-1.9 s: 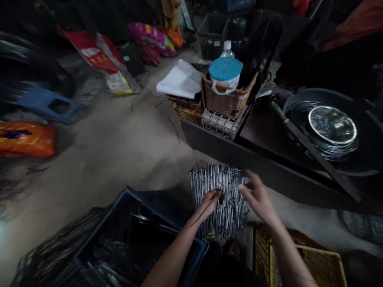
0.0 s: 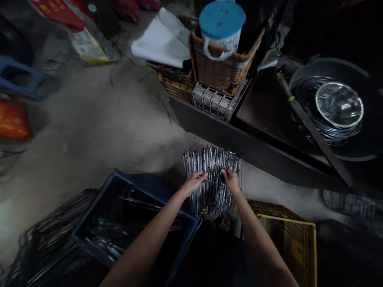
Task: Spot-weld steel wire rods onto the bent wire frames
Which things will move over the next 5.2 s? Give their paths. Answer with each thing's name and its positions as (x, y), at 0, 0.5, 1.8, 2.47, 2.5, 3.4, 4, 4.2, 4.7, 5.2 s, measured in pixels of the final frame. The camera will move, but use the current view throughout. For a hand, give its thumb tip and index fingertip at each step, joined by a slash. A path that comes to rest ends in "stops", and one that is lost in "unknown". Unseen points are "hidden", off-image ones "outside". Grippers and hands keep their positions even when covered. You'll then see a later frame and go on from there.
stack of bent wire frames: (212, 179) (212, 178) (213, 177) (218, 178) (218, 178) (218, 178) (218, 178) (221, 178) (227, 177) (223, 178)
single bent wire piece: hidden hidden hidden (220, 200) (221, 198) (233, 204) (235, 191) (234, 193) hidden hidden
left hand: (209, 174)/(207, 179) (213, 192)/(212, 194) (198, 175)/(199, 179) (209, 201)/(198, 214) (208, 202)/(196, 214) (228, 212)/(235, 217) (227, 192)/(229, 196) (223, 189)/(223, 197) (221, 195)/(224, 197) (219, 192)/(219, 197)
right hand: (221, 169)/(220, 174) (210, 158)/(211, 163) (234, 182)/(235, 185) (237, 201)/(244, 213) (238, 200)/(246, 212) (239, 210)/(237, 209) (241, 189)/(240, 192) (243, 187)/(241, 187) (239, 181)/(238, 191) (224, 185)/(223, 181)

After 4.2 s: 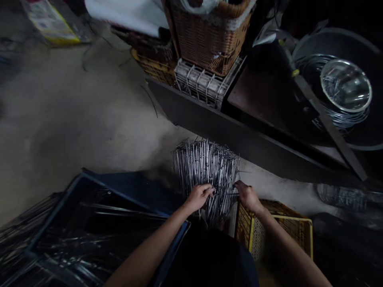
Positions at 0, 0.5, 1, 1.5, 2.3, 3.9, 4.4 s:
stack of bent wire frames: (206, 175) (214, 175) (211, 175) (211, 172) (209, 174) (188, 166) (143, 133)
left hand: (213, 188)/(214, 197) (212, 195)/(216, 196) (209, 191)/(210, 197) (209, 191)/(210, 197) (210, 189)/(209, 189) unknown
right hand: (237, 184)/(235, 185) (231, 178)/(231, 191) (214, 183)/(213, 179) (218, 197)/(212, 190) (215, 201)/(210, 201) (207, 168)/(201, 167) (159, 136)/(155, 136)

